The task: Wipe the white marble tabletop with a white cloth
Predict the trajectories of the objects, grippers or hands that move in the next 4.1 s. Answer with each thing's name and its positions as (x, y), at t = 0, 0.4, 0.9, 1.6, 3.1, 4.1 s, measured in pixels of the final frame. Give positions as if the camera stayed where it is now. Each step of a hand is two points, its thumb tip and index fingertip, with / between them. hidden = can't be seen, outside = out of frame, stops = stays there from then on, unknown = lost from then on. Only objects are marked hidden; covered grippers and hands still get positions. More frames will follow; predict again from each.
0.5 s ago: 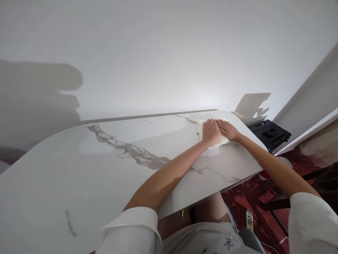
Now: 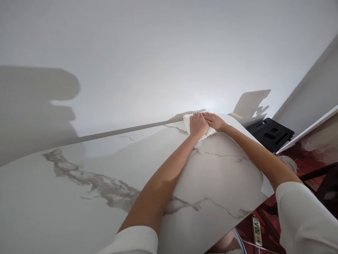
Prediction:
white cloth: (199, 125) (207, 127) (220, 158) (244, 149) (91, 150) outside
left hand: (204, 119)/(202, 113) (212, 122)/(210, 115) (225, 154)/(222, 141) (252, 146)/(247, 134) (82, 144)/(95, 135) outside
right hand: (205, 120)/(196, 115) (213, 122)/(207, 116) (226, 154)/(219, 142) (250, 146)/(242, 136) (83, 148)/(89, 138) unknown

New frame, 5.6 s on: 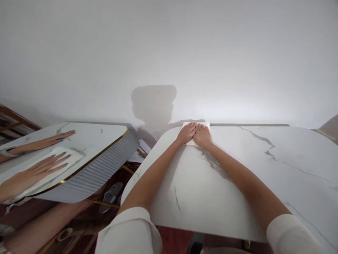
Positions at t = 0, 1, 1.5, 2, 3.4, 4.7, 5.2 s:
white cloth: (196, 134) (194, 200) (206, 155) (198, 136) (201, 193) (222, 129) (231, 138)
left hand: (194, 129)/(198, 124) (192, 189)/(194, 171) (206, 150)/(206, 141) (199, 131)/(200, 126) (199, 183)/(203, 166) (220, 125)/(221, 124) (229, 134)/(230, 128)
right hand: (195, 132)/(197, 125) (197, 197)/(194, 176) (209, 154)/(205, 143) (201, 132)/(199, 126) (204, 192)/(203, 172) (223, 127)/(223, 120) (233, 138)/(234, 129)

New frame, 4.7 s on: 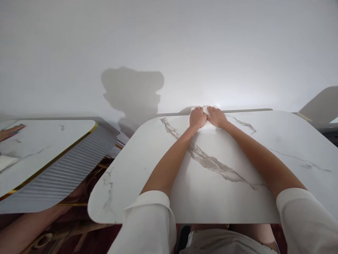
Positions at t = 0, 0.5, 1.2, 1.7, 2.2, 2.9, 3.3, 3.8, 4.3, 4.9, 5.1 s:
white cloth: (205, 117) (215, 127) (200, 183) (224, 159) (214, 125) (230, 130) (224, 160) (241, 195) (238, 143) (225, 116) (232, 116)
left hand: (203, 113)/(205, 112) (212, 123)/(214, 116) (197, 176)/(197, 158) (223, 154)/(222, 140) (214, 121)/(212, 114) (229, 126)/(229, 117) (221, 156)/(222, 142) (239, 187)/(238, 163) (237, 139)/(236, 130) (227, 112)/(226, 108) (234, 112)/(232, 107)
right hand: (207, 115)/(207, 108) (217, 126)/(218, 117) (202, 185)/(203, 163) (229, 158)/(226, 143) (217, 122)/(215, 115) (232, 128)/(232, 119) (226, 161)/(225, 145) (248, 194)/(242, 170) (241, 143)/(238, 131) (229, 115)/(227, 108) (236, 115)/(235, 108)

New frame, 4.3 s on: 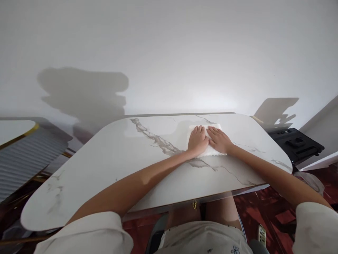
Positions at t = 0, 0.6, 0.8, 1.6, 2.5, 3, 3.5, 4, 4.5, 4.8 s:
white cloth: (206, 140) (198, 119) (203, 118) (207, 158) (223, 137) (215, 121) (228, 126) (238, 152) (262, 155) (256, 137)
left hand: (204, 136)/(205, 128) (199, 114)/(198, 111) (204, 115)/(203, 111) (207, 155)/(208, 142) (226, 134)/(224, 125) (218, 117)/(216, 112) (230, 123)/(230, 117) (240, 149)/(240, 138) (264, 150)/(261, 140) (260, 135)/(258, 128)
right hand: (208, 139)/(206, 130) (201, 117)/(200, 111) (206, 117)/(206, 112) (211, 159)/(210, 145) (228, 136)/(225, 127) (219, 119)/(217, 114) (232, 126)/(231, 119) (243, 152)/(241, 140) (266, 154)/(261, 142) (261, 137)/(258, 129)

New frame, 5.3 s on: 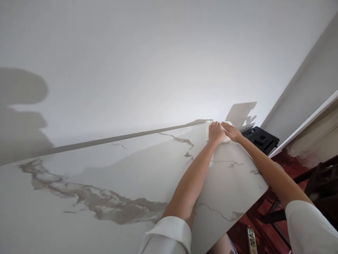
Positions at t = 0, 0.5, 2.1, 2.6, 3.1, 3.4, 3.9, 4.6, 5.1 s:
white cloth: (219, 132) (212, 129) hidden outside outside outside (43, 167) outside hidden
left hand: (222, 129)/(220, 123) (215, 126)/(212, 120) unknown
right hand: (222, 130)/(219, 124) (216, 127)/(213, 121) unknown

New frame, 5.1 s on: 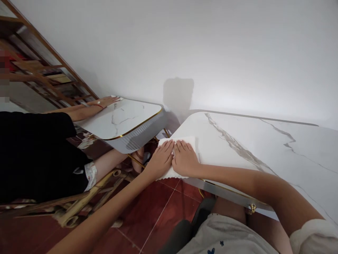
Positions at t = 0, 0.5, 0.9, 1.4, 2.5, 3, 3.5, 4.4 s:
white cloth: (176, 157) (202, 136) (202, 123) (213, 116) (194, 151) (184, 157) (176, 138) (201, 116)
left hand: (171, 154)/(176, 142) (200, 132)/(203, 126) (199, 119)/(202, 116) (211, 112)/(213, 110) (190, 147)/(195, 138) (182, 150)/(186, 141) (174, 136)/(179, 131) (200, 111)/(202, 109)
right hand: (173, 157)/(175, 143) (202, 135)/(201, 126) (202, 121)/(201, 115) (212, 114)/(212, 109) (191, 151)/(193, 139) (181, 157)/(184, 143) (174, 136)/(175, 128) (201, 113)/(201, 109)

